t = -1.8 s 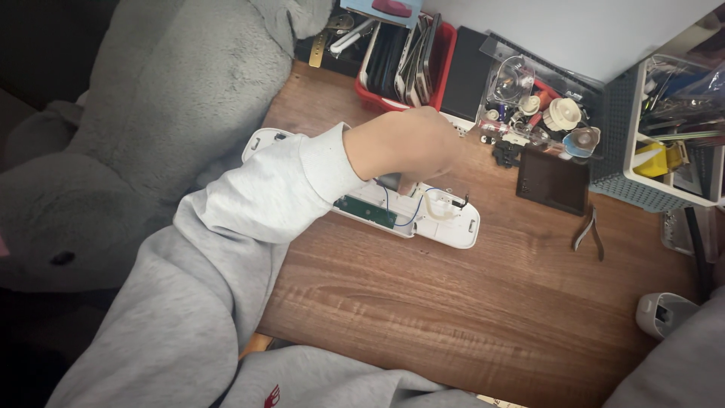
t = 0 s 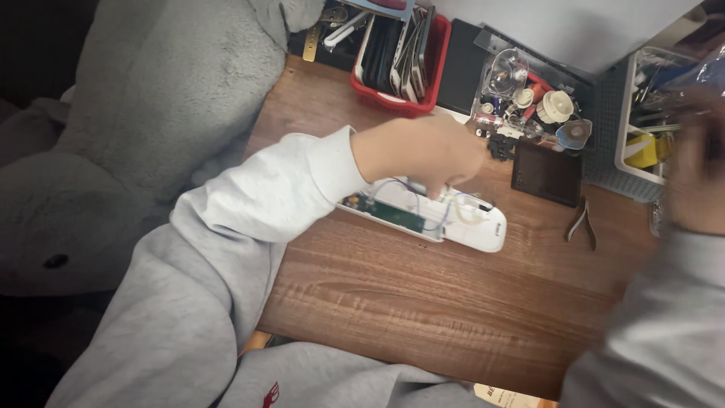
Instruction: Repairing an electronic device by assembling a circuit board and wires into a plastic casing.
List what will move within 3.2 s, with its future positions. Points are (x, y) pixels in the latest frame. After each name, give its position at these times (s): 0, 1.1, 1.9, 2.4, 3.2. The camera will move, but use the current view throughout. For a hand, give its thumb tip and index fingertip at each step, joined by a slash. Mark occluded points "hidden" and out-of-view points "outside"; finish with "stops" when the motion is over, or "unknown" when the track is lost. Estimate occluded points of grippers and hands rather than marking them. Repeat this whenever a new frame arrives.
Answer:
left hand: (430, 187)/(437, 172) (415, 165)/(414, 164) (419, 159)/(427, 152) (409, 172)/(426, 162) (404, 156)/(415, 150)
right hand: (701, 113)/(680, 94) (453, 160)/(463, 165) (458, 155)/(465, 168) stops

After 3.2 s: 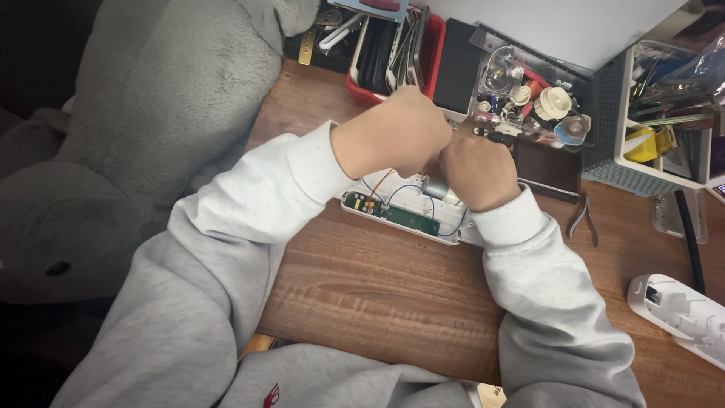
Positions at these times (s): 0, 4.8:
left hand: (402, 156)/(412, 150) (424, 195)/(420, 193)

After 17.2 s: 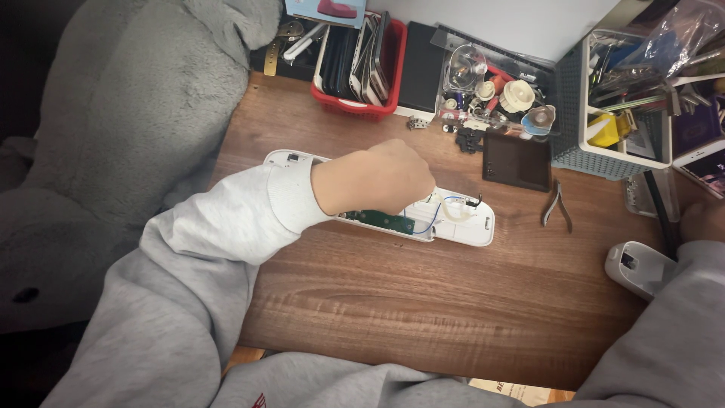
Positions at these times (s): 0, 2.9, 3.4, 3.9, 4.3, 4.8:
white plastic casing with circuit board and wires: (379, 213) (381, 215) (380, 218) (379, 209) (374, 196) (373, 187)
left hand: (396, 187)/(395, 199) (398, 196)/(394, 198) (402, 206)/(403, 206) (405, 202)/(401, 216) (413, 209)/(409, 215) (421, 218)/(421, 220)

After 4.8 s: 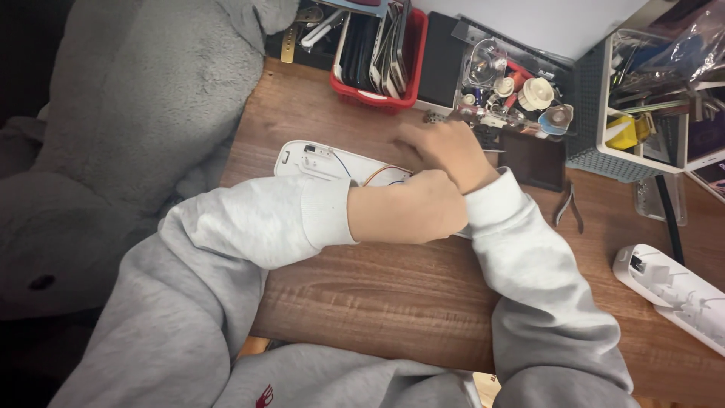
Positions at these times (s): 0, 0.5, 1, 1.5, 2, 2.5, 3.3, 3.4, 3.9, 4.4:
left hand: (433, 217)/(434, 219) (445, 217)/(443, 223) (446, 220)/(442, 228) (447, 222)/(444, 229) (450, 221)/(448, 228) (451, 226)/(447, 232) (453, 220)/(449, 226) (447, 218)/(442, 224) (435, 222)/(434, 223) (433, 216)/(434, 219)

